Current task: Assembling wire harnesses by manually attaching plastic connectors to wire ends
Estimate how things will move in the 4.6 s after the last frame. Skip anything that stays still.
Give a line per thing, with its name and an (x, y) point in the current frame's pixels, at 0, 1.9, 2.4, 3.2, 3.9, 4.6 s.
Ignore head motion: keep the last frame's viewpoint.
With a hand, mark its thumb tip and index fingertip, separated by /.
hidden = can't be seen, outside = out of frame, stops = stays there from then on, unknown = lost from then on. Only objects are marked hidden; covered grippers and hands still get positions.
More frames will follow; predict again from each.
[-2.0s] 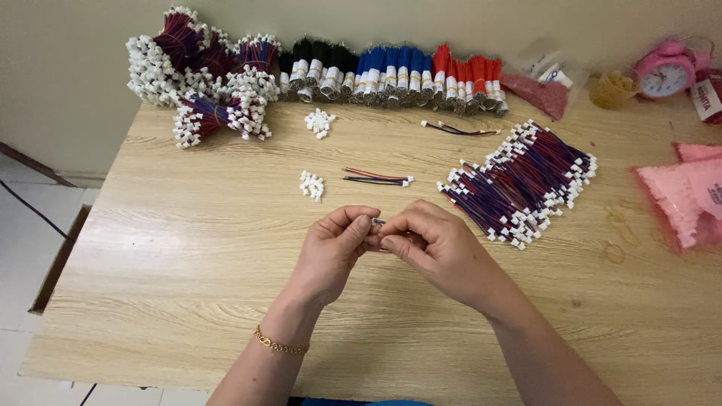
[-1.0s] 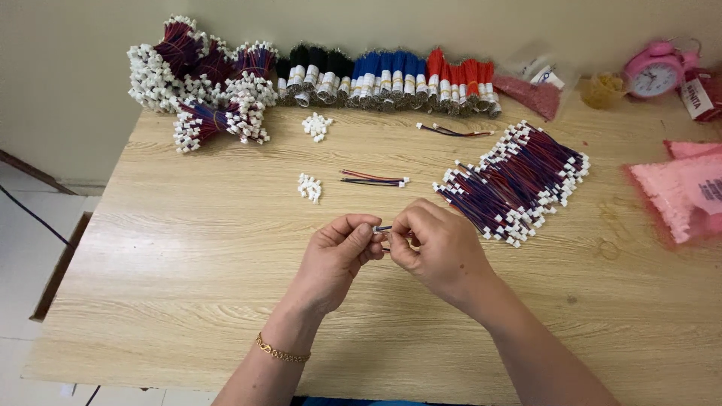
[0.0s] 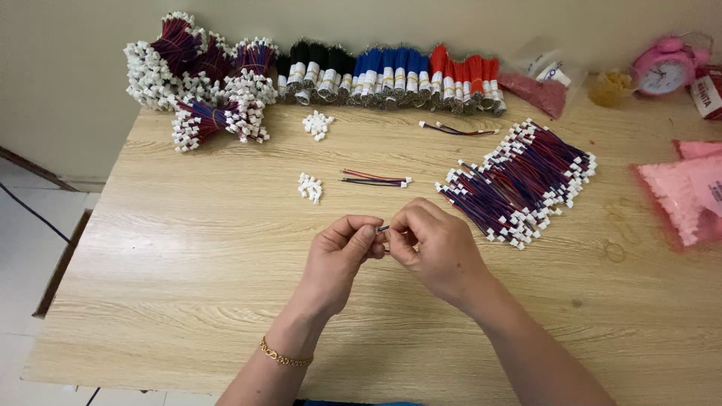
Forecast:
red, blue and black wire harness: (377, 177) (389, 165) (402, 214) (403, 220) (384, 228) (374, 233)
left hand: (371, 228)/(381, 223) (442, 313)/(447, 275) (407, 225)/(406, 202) (360, 231)/(364, 230) (371, 230)/(376, 227) (365, 238)/(366, 234)
right hand: (391, 230)/(399, 238) (408, 187)/(412, 184) (408, 219)/(411, 215) (433, 218)/(432, 205) (397, 228)/(397, 233) (384, 237)/(382, 238)

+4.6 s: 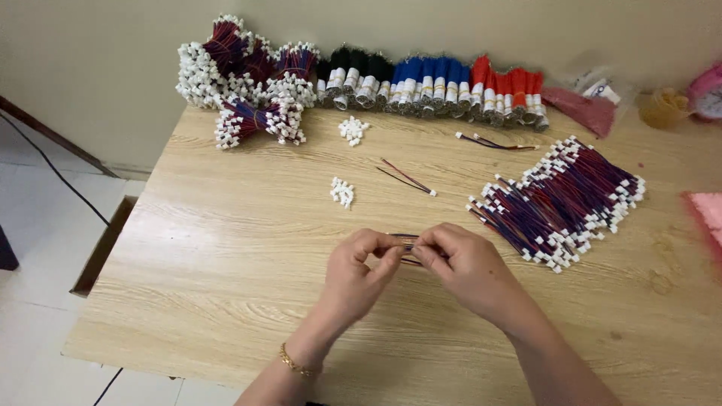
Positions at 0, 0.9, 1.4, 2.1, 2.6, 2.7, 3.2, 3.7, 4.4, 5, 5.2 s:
red, blue and black wire harness: (410, 246) (433, 234) (427, 242) stops
small white plastic connector: hidden (357, 203) (402, 231) (410, 241) (412, 241) stops
left hand: (398, 250)/(399, 246) (359, 208)/(358, 204) (394, 230)/(405, 223) (400, 239)/(412, 233) (402, 239)/(414, 232) (403, 239)/(415, 232) (403, 240)/(416, 234) (407, 243)/(418, 233) (409, 239)/(414, 231) stops
right hand: (418, 250)/(415, 251) (423, 235)/(423, 240) (436, 248)/(438, 253) (432, 252)/(437, 258) (435, 247)/(441, 252) (436, 248)/(441, 254) (438, 249)/(445, 258) (436, 249)/(441, 255) stops

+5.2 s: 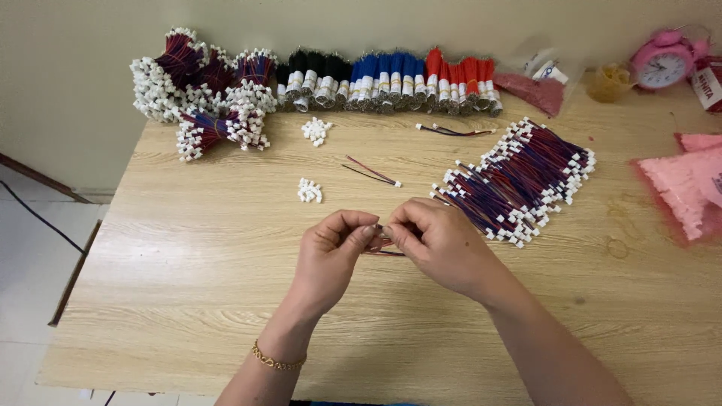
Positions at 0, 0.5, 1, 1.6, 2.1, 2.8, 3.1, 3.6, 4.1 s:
red, blue and black wire harness: (385, 228) (384, 219) stops
small white plastic connector: (377, 228) (367, 216) stops
left hand: (373, 228)/(377, 220) (363, 221)/(368, 213) (360, 217)/(365, 209) (365, 221)/(369, 212) stops
right hand: (388, 230)/(395, 235) (381, 225)/(379, 229) (385, 227)/(392, 231) (390, 221)/(395, 230) (385, 217)/(391, 224) (384, 218)/(390, 225) (382, 214)/(390, 224) (380, 211)/(388, 220) (383, 217)/(390, 226)

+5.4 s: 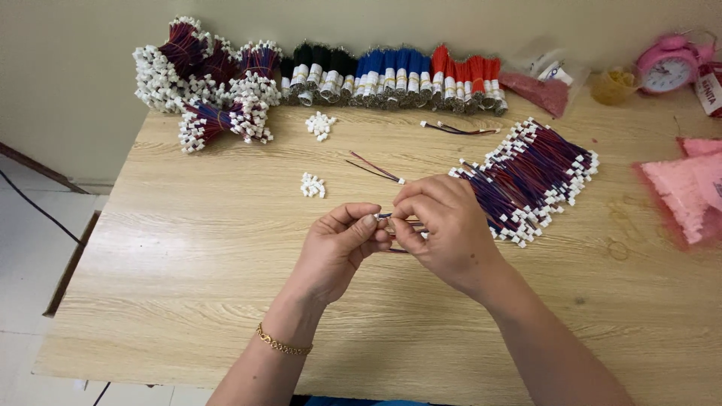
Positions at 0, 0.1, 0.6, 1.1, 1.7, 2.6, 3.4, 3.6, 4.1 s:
red, blue and black wire harness: (375, 168) (375, 168) (375, 168) (375, 168) (372, 178) (397, 218) (390, 215) stops
left hand: (372, 218)/(378, 209) (372, 217)/(379, 208) (376, 218)/(382, 209) (360, 229)/(364, 220) (368, 213)/(369, 200) (402, 220)/(412, 216) (378, 218)/(382, 221) (382, 219)/(385, 222) (375, 217)/(378, 216)
right hand: (392, 216)/(401, 222) (394, 215)/(402, 223) (392, 215)/(400, 223) (426, 191)/(424, 184) (400, 190)/(407, 183) (410, 221)/(408, 210) (401, 213)/(402, 208) (397, 215)/(397, 218) (402, 217)/(401, 222)

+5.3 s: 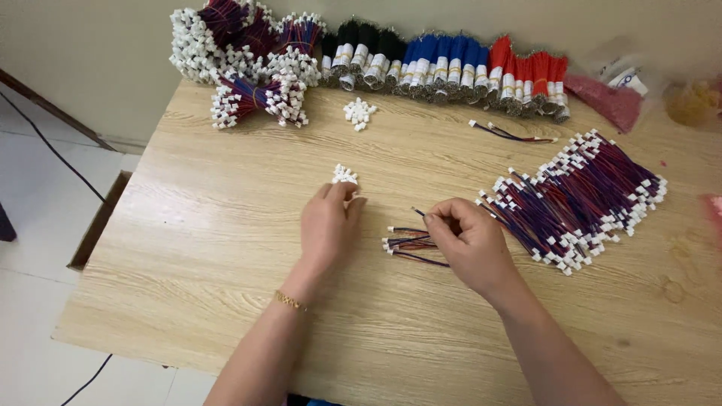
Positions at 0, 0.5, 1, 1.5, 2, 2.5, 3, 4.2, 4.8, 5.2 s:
red, blue and black wire harness: (428, 218) (436, 218) (429, 241) (423, 249) (427, 248) (428, 246) stops
small white plastic connector: hidden hidden (399, 219) (409, 242) (408, 240) (412, 238) (417, 240) stops
left hand: (363, 199)/(354, 190) (352, 189)/(352, 186) (393, 215)/(404, 212) (400, 237)/(417, 231) (398, 233)/(418, 232) (401, 232)/(420, 227) (409, 235)/(421, 232) (417, 235)/(422, 234) (408, 233)/(419, 223) (409, 235)/(421, 224)
right hand: (430, 222)/(429, 225) (438, 222)/(437, 225) (429, 247)/(429, 249) (428, 259)/(430, 262) (438, 258)/(442, 264) (439, 257)/(443, 263) (444, 249)/(448, 257) (438, 248)/(441, 251) (440, 248)/(443, 256) (442, 250)/(445, 257)

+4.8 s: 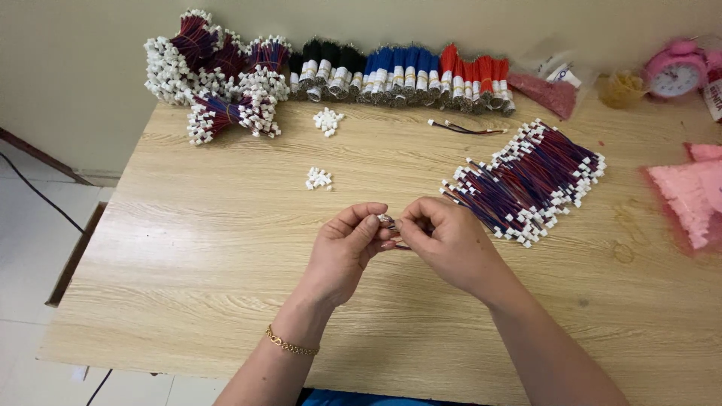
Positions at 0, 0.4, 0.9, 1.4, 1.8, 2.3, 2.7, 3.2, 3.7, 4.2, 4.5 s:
right hand: (401, 223)/(404, 230) (402, 225)/(406, 231) (400, 227)/(407, 234) (393, 225)/(390, 220) (402, 224)/(407, 227) (406, 222)/(411, 225) (405, 215)/(408, 222) (397, 219)/(402, 225) (400, 217)/(405, 224) (399, 219)/(402, 221) (410, 228)/(409, 224)

